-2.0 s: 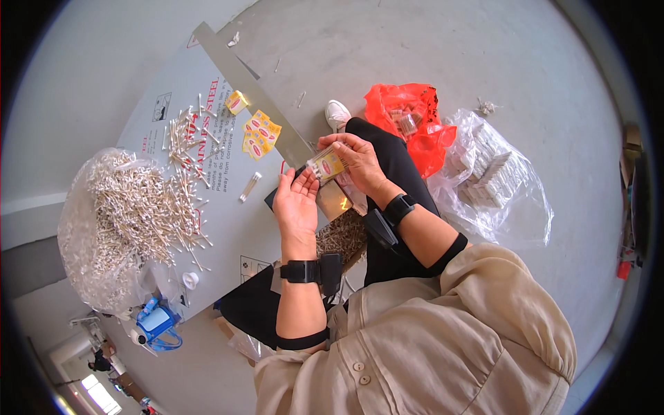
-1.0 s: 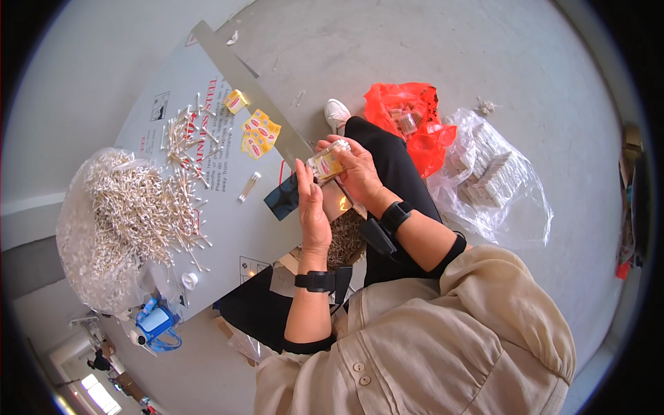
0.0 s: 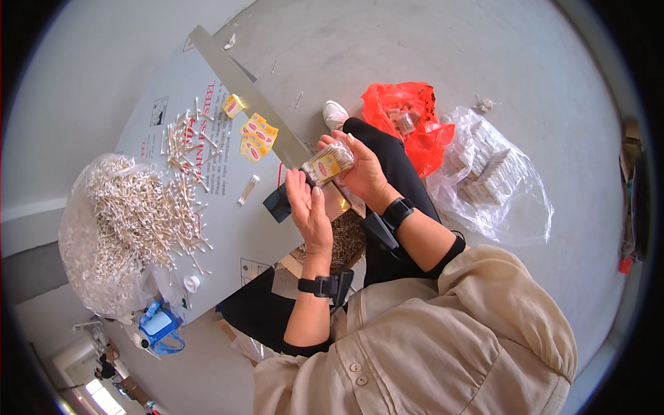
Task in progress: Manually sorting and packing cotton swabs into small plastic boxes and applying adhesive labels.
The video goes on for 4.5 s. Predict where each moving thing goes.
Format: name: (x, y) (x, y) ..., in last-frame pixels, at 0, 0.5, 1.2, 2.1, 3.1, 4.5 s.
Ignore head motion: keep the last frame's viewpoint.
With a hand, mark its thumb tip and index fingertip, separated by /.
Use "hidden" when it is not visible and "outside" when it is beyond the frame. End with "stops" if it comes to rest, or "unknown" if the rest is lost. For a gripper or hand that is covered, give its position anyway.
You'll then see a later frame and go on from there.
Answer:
left hand: (315, 185)/(288, 168) (338, 181)/(305, 158) (302, 184)/(282, 165) (291, 182)/(286, 170) (287, 181)/(288, 174) (298, 184)/(284, 167)
right hand: (347, 135)/(331, 131) (348, 140)/(330, 137) (362, 130)/(336, 130) (335, 139)/(325, 134) (334, 142)/(323, 141) (359, 128)/(335, 126)

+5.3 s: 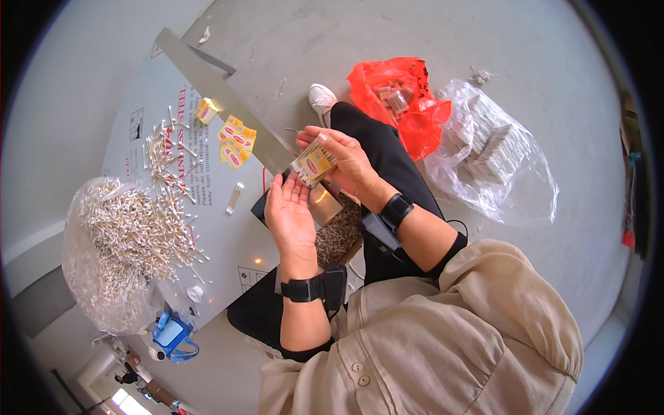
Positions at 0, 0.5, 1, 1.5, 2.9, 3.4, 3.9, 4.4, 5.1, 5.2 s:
clear cotton swab packet with yellow label: (314, 163) (314, 162) (313, 162) (323, 154) (318, 155) (313, 160) (343, 148) (326, 214) (319, 226) (318, 227)
left hand: (266, 182)/(278, 173) (274, 185)/(283, 177) (279, 179)/(279, 170) (349, 182)/(310, 148) (338, 177)/(304, 152) (298, 173)/(296, 176) (308, 173)/(303, 146) (321, 233)/(316, 221) (325, 245)/(317, 233) (325, 242)/(317, 234)
right hand: (321, 132)/(307, 130) (322, 132)/(308, 129) (325, 130)/(308, 130) (359, 126)/(312, 133) (326, 128)/(301, 135) (326, 126)/(308, 135) (356, 115)/(336, 123) (306, 185)/(303, 193) (305, 195)/(303, 194) (304, 197)/(302, 195)

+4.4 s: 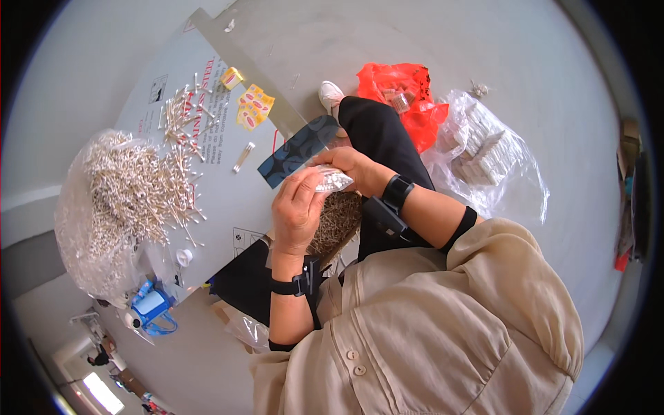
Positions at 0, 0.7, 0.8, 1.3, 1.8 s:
clear cotton swab packet with yellow label: (329, 179) (321, 193) (319, 194) (302, 187) (286, 185)
left hand: (324, 190)/(322, 173) (326, 203)/(321, 190) (326, 201)/(320, 191) (302, 186)/(299, 185) (292, 187)/(281, 179)
right hand: (312, 156)/(308, 164) (310, 167)/(308, 167) (309, 169)/(307, 168) (308, 163)/(308, 166) (307, 184)/(301, 179)

